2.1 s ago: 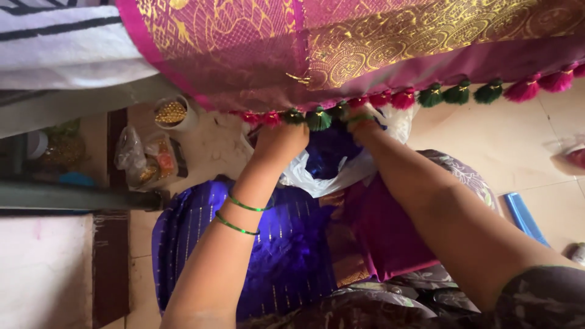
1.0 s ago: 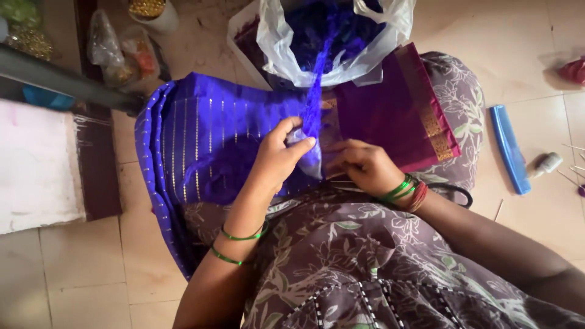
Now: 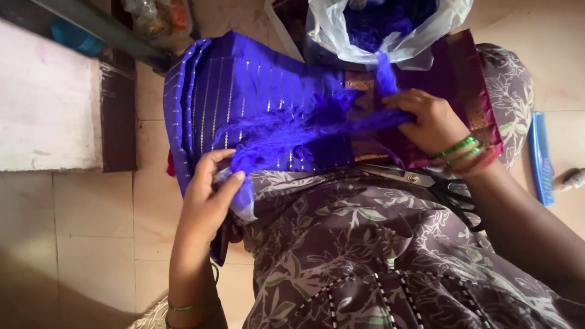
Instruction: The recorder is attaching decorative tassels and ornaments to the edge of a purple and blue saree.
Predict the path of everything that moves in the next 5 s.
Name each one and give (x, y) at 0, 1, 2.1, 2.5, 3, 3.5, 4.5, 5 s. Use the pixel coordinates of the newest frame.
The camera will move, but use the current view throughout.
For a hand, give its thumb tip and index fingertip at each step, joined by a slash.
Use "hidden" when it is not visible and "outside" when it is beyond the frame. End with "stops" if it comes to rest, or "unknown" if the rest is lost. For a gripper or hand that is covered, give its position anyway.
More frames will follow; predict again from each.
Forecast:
small clear packet of blue thread: (239, 194) (255, 190) (337, 141) (351, 156) (353, 141) (349, 145) (340, 131) (365, 141)
left hand: (238, 173)/(233, 154) (256, 203)/(249, 181) (324, 148)/(321, 129) (338, 159)/(337, 149) (352, 160)/(358, 160) (350, 154)/(348, 147) (348, 149)/(342, 140) (375, 168)/(369, 168)
right hand: (402, 125)/(388, 104) (418, 206)/(402, 201) (356, 161)/(352, 133) (363, 164)/(351, 138) (359, 155)/(365, 133) (359, 154)/(360, 143) (366, 149)/(364, 132) (357, 148)/(362, 121)

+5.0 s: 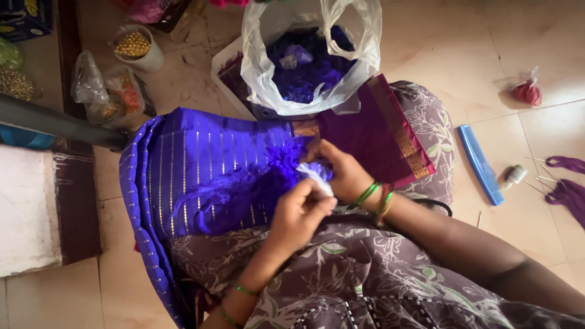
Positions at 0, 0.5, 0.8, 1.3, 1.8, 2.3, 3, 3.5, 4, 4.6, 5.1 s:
white plastic bag of thread: (311, 59) (311, 59) (311, 59) (311, 59) (331, 69) (327, 73) (314, 87) (314, 79) (316, 77) (315, 55) (316, 63)
small clear packet of blue thread: (315, 175) (299, 160) (316, 173) hidden hidden hidden hidden hidden hidden hidden hidden
small skein of blue silk thread: hidden hidden hidden hidden hidden hidden hidden hidden hidden (294, 123) (296, 80)
left hand: (328, 198)/(323, 199) (305, 178)/(300, 179) (336, 195)/(328, 191) (321, 122)/(313, 112) (353, 63)/(351, 57) (294, 93)/(292, 92) (311, 138)/(316, 134) (319, 140)/(323, 133) (303, 137)/(309, 133) (286, 129)/(286, 98) (290, 79)/(290, 50)
right hand: (310, 183)/(309, 158) (319, 180)/(308, 140) (318, 171)/(308, 146) (314, 64)/(306, 35) (375, 69)/(379, 46) (372, 58)/(372, 48) (338, 65)/(341, 61) (318, 97)/(311, 81) (349, 99)/(339, 88) (345, 95)/(332, 96) (310, 108)/(308, 77)

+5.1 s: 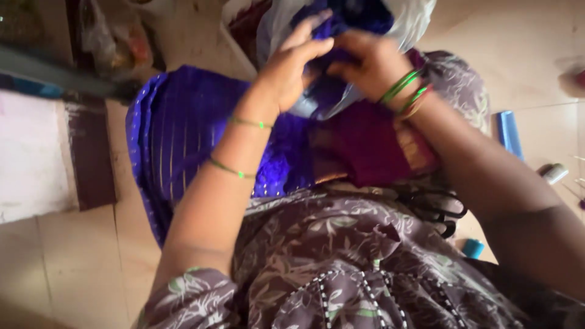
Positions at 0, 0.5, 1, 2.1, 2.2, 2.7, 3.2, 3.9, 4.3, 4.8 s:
white plastic bag of thread: (346, 41) (346, 41) (346, 41) (346, 41) (346, 41) (346, 41) (346, 41) (357, 14) (346, 26) (345, 10)
loose bunch of blue silk thread: (270, 169) (270, 169) (270, 169) (247, 143) (251, 143) (251, 154) (250, 150) (265, 152) stops
small skein of blue silk thread: (322, 50) (387, 76) (329, 98) (300, 126) (283, 144) hidden hidden hidden hidden hidden
left hand: (314, 48)/(319, 13) (305, 59)/(316, 50) (301, 120)/(309, 115) (217, 144)/(217, 149) (220, 146)/(222, 151) (202, 151)/(209, 154) (185, 149)/(192, 147) (305, 61)/(306, 39) (276, 64)/(271, 16) (276, 75)/(266, 18)
right hand: (333, 84)/(335, 48) (433, 42)/(420, 40) (392, 76)/(385, 75) (315, 176)/(292, 150) (303, 191)/(273, 167) (308, 185)/(292, 171) (344, 117)/(343, 108) (314, 73)/(300, 55) (362, 63)/(358, 61) (304, 69)/(290, 32)

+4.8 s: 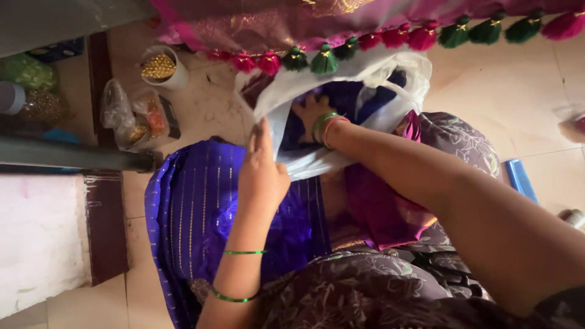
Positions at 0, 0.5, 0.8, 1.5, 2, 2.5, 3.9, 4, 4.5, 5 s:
white plastic bag of thread: (338, 110) (339, 113) (338, 110) (347, 116) (349, 112) (348, 113) (353, 96) (355, 100) (351, 112) (361, 94)
small skein of blue silk thread: hidden hidden hidden hidden hidden hidden (295, 158) (294, 166) (254, 199) (116, 232)
left hand: (278, 165)/(265, 118) (280, 159)/(262, 112) (279, 160)/(262, 113) (283, 151)/(266, 103) (285, 155)/(270, 108) (282, 159)/(265, 117) (295, 165)/(283, 149) (299, 178)/(287, 158) (199, 218)/(187, 206) (86, 272)/(77, 266)
right hand: (305, 143)/(288, 111) (332, 151)/(318, 138) (346, 140)/(334, 118) (346, 126)/(334, 110) (310, 119)/(314, 103) (355, 122)/(353, 116) (383, 115)/(372, 102) (369, 124)/(359, 110) (341, 166)/(326, 157) (363, 142)/(355, 138)

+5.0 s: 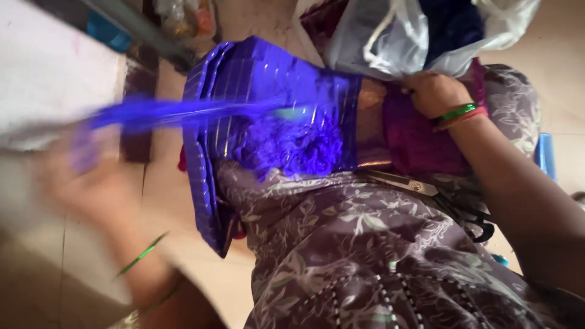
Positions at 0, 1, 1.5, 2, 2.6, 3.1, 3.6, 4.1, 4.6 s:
white plastic bag of thread: (430, 32) (405, 69) outside (117, 252) (165, 254) stops
loose bunch of blue silk thread: (288, 146) (288, 146) (288, 146) (288, 146) (302, 151) (308, 129) (298, 133) (298, 140) (373, 121)
white box of thread scraps: (318, 26) (318, 26) (414, 8) (381, 24) (379, 20) stops
left hand: (129, 142)/(121, 134) (411, 88)/(383, 34) outside (103, 262)/(98, 245) (260, 142)/(258, 132) (264, 102)/(262, 107) (230, 116)/(234, 109) (243, 116)/(243, 99) (356, 131)/(353, 106)
right hand: (411, 94)/(402, 90) (437, 39)/(438, 23) (412, 61)/(408, 41) (398, 78)/(394, 66) (368, 141)/(359, 128) (493, 54)/(486, 53) (388, 131)/(395, 114) (362, 150)/(349, 140) (425, 112)/(396, 97)

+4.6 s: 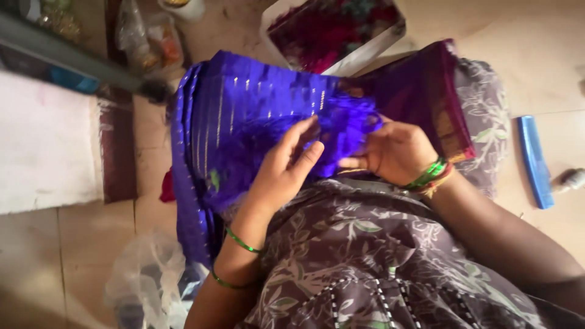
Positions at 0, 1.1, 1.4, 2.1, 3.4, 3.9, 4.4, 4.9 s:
loose bunch of blue silk thread: (329, 135) (308, 142) (320, 139) (354, 132) (342, 116) (376, 118) (363, 118) (366, 114)
blue and purple saree with gold border: (306, 105) (356, 140) (353, 154) stops
left hand: (316, 145)/(312, 121) (277, 154)/(281, 156) (291, 142)/(299, 144) (346, 145)/(341, 119) (314, 85)/(318, 89) (380, 119)/(371, 111) (349, 104)/(351, 107) (360, 119)/(365, 108)
right hand: (378, 121)/(350, 109) (543, 177)/(553, 148) (555, 123)/(551, 115) (382, 151)/(370, 132) (392, 126)/(395, 108) (390, 120)/(391, 102) (384, 124)/(387, 109) (385, 120)/(386, 105)

